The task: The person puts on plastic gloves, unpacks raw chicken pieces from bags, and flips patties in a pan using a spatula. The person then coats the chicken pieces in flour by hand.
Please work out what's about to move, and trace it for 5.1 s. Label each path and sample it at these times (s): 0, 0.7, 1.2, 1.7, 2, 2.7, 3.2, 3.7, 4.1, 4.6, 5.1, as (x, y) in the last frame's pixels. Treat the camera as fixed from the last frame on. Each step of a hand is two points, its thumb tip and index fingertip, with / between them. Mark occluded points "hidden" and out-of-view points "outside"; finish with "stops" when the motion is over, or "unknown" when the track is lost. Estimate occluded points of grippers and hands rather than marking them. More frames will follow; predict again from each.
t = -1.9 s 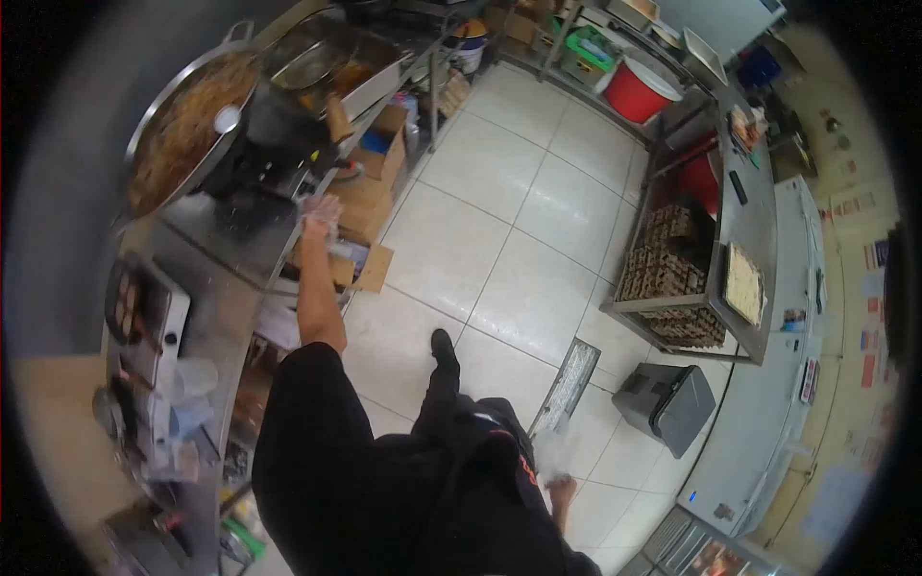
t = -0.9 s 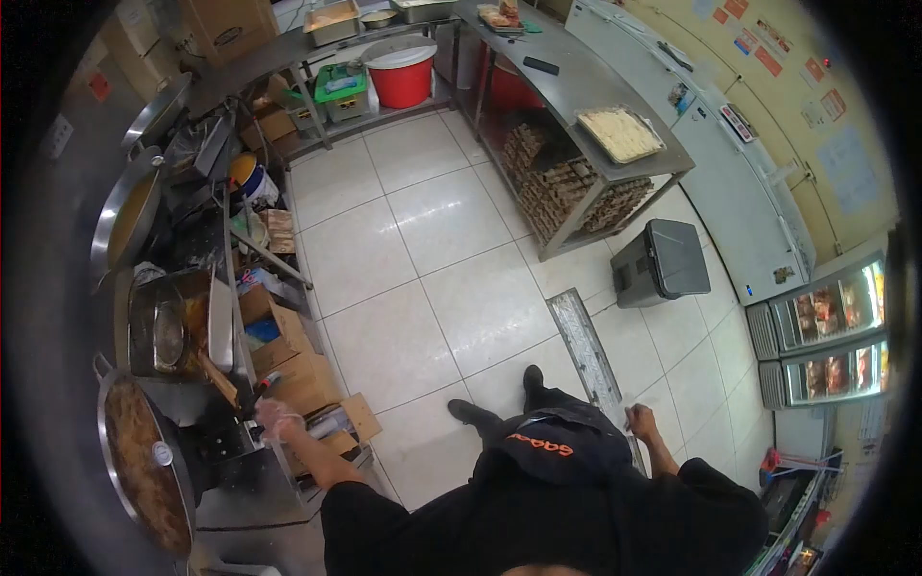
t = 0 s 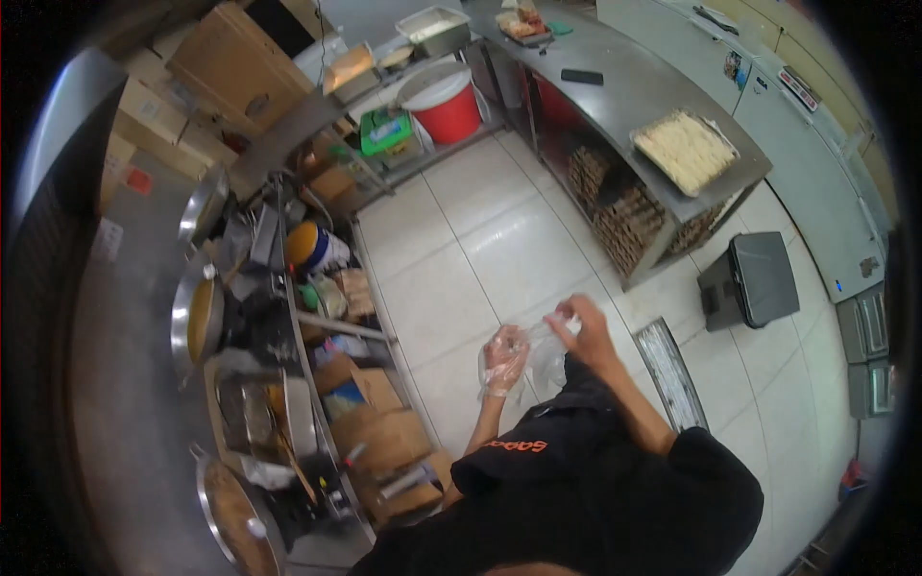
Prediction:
clear plastic glove: (539, 353) (437, 146) (417, 73) (403, 43) (387, 30) (374, 33) (403, 2) (409, 2) hidden hidden hidden
left hand: (525, 342)/(520, 332) (419, 153)/(406, 148) (407, 65)/(404, 64) (398, 43)/(397, 42) (383, 32)/(383, 32) (376, 33)/(377, 34) (390, 4)/(394, 7) (419, 11)/(421, 13) (413, 12)/(410, 16) (420, 1)/outside (425, 11)/(419, 10)
right hand: (546, 332)/(554, 318) (435, 125)/(436, 122) (414, 62)/(424, 69) (404, 39)/(405, 38) (389, 25)/(388, 22) (378, 25)/(374, 27) outside outside (419, 12)/(414, 9) (421, 9)/(417, 8) outside/(416, 4)

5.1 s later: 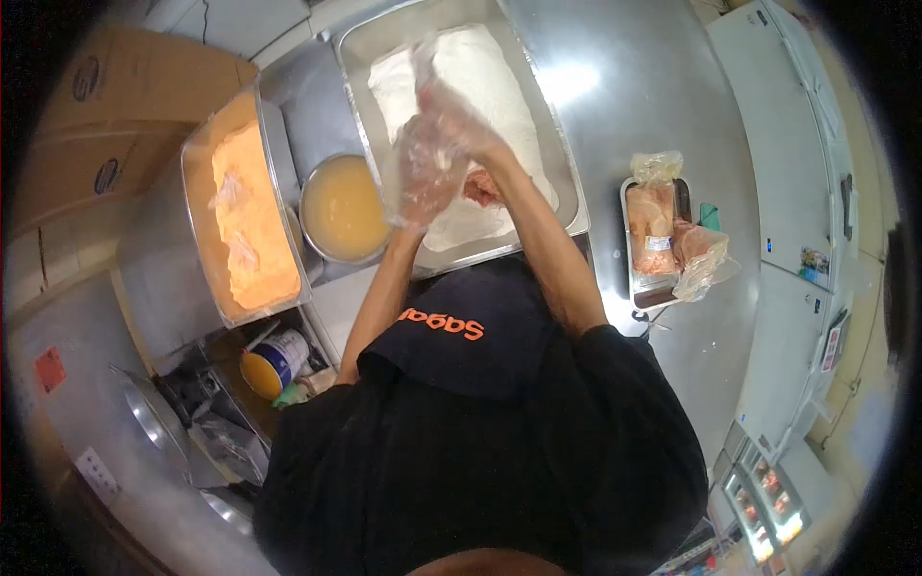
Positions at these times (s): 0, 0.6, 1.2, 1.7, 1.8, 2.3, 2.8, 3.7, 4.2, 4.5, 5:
left hand: (463, 145)/(436, 119) (391, 217)/(391, 204) (445, 167)/(430, 154) (461, 166)/(450, 158) (459, 155)/(443, 150) (402, 117)/(395, 105) (437, 173)/(445, 160) (436, 123)/(423, 97) (429, 176)/(423, 162) (392, 147)/(390, 131) (430, 96)/(435, 92)
right hand: (417, 89)/(428, 54) (438, 200)/(454, 190) (478, 160)/(470, 166) (480, 130)/(479, 108) (493, 114)/(479, 103) (481, 136)/(472, 122) (439, 137)/(448, 111) (436, 65)/(444, 57) (425, 88)/(446, 97) (436, 153)/(443, 144) (462, 167)/(457, 139)

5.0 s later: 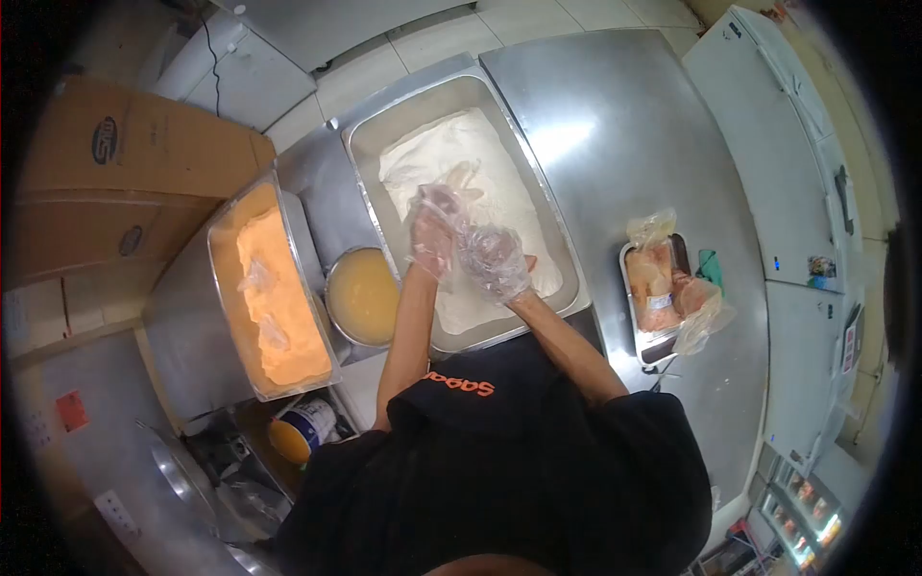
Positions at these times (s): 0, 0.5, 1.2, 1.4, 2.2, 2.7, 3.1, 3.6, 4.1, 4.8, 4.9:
opened plastic bag of raw chicken: (699, 310) (699, 310) (699, 310) (699, 310) (699, 310) (697, 308) (699, 282) (729, 293) (578, 216) (435, 253) (442, 257)
left hand: (436, 198)/(441, 192) (434, 232)/(443, 220) (440, 188)/(453, 172) (428, 182)/(446, 161) (323, 184)/(316, 181) (585, 369)/(593, 344) (663, 316)/(659, 303) (712, 260)/(726, 274) (457, 241)/(460, 209) (401, 286)/(384, 263) (390, 290)/(388, 262)
right hand: (472, 259)/(464, 234) (494, 230)/(483, 194) (481, 240)/(489, 216) (464, 226)/(471, 211) (483, 326)/(485, 317) (708, 342)/(714, 335) (721, 302)/(723, 296) (790, 304)/(792, 297) (737, 206)/(702, 177) (466, 300)/(447, 279) (464, 320)/(446, 292)

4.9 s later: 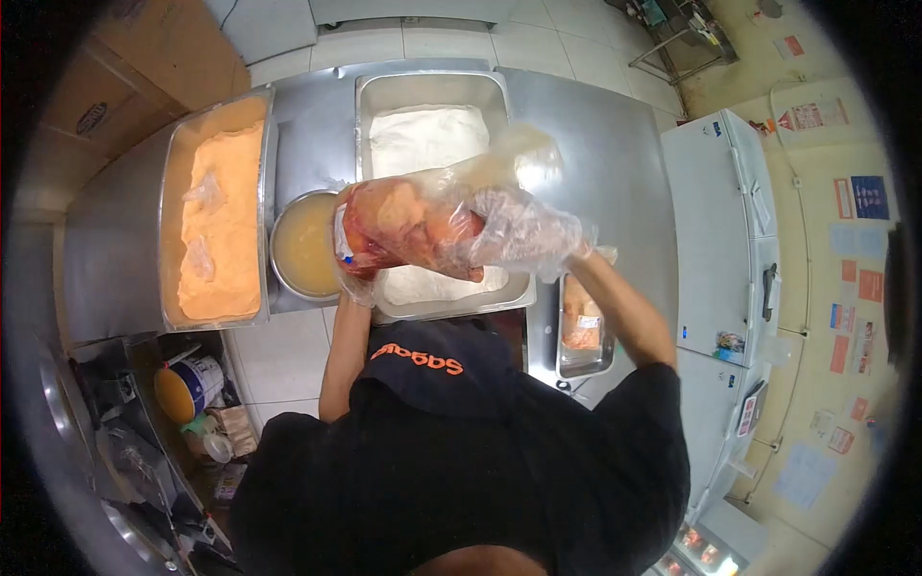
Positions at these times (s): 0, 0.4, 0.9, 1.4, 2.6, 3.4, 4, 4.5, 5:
opened plastic bag of raw chicken: (415, 220) (422, 205) (357, 219) (366, 233) (389, 248) (392, 255) (407, 258) (399, 259) (420, 250)
raw chicken piece: (458, 228) (486, 210) (614, 416) (630, 429) hidden hidden hidden hidden hidden
left hand: (353, 238)/(356, 212) (337, 237)/(360, 202) (339, 243)/(325, 208) (360, 250)/(329, 213) (380, 253)/(357, 217) (368, 227)/(350, 181) (405, 223)/(400, 215) (370, 233)/(391, 224) (397, 259)/(384, 253)
right hand: (466, 260)/(452, 232) (482, 244)/(473, 209) (564, 267)/(560, 231) (601, 281)/(602, 251) (450, 223)/(445, 233) (464, 238)/(460, 237) (470, 220)/(456, 233) (437, 230)/(437, 229) (478, 209)/(465, 207)

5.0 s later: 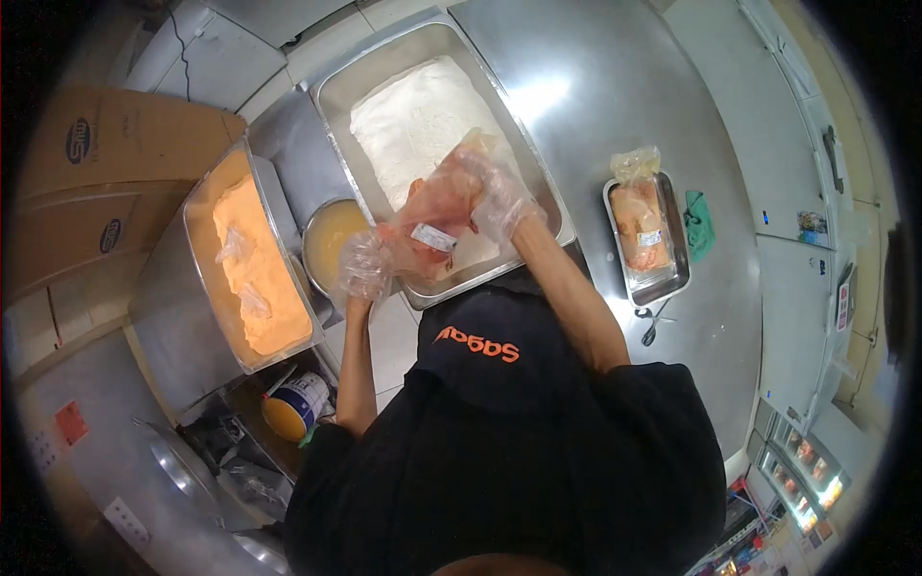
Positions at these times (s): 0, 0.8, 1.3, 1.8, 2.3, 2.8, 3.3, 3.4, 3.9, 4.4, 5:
opened plastic bag of raw chicken: (435, 223) (444, 241) (438, 239) (424, 242) (519, 210) (664, 253) hidden hidden hidden hidden hidden
left hand: (407, 245)/(397, 241) (387, 205)/(394, 221) (404, 202)/(421, 213) (400, 169)/(422, 176) (333, 200)/(328, 182) (598, 351)/(574, 345) outside/(485, 570) outside outside (572, 570)/(578, 564) outside
right hand: (463, 165)/(451, 167) (468, 189)/(473, 196) (473, 189)/(475, 188) (477, 188)/(478, 164) (640, 213)/(630, 169) (708, 273)/(723, 269) outside/(465, 567) outside outside outside outside

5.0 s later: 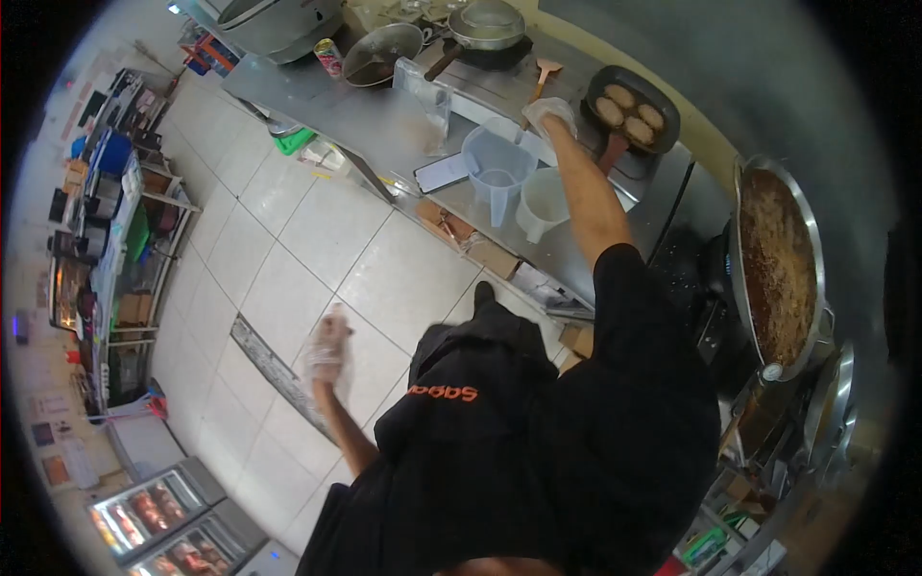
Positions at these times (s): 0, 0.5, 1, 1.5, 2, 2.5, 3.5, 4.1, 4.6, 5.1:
peach spatula with wooden handle: (540, 84) (566, 19) (650, 76) (651, 97) (644, 78) (638, 36) (648, 86) (630, 74) (610, 60) (588, 35)
round meat patty: (618, 95) (618, 95) (618, 95) (618, 95) (631, 73) (618, 68) stops
round meat patty: (609, 111) (609, 111) (609, 111) (609, 111) (609, 111) (609, 111) (609, 111) (613, 85) (591, 68) (587, 61)
left hand: (341, 314)/(345, 326) (403, 154)/(408, 169) (602, 168)/(598, 158) (623, 183)/(609, 187) (621, 172)/(594, 177) (419, 158)/(426, 148) (403, 228)/(399, 245) (398, 246)/(393, 267) (368, 222)/(368, 241) (356, 223)/(362, 242)
right hand: (528, 112)/(538, 114) (585, 78)/(590, 86) (697, 115)/(701, 123) (678, 129)/(680, 133) (661, 124)/(660, 130) (679, 96)/(684, 100) (695, 107)/(700, 111) (657, 136)/(656, 134) (656, 109)/(661, 120) (632, 89)/(639, 99)

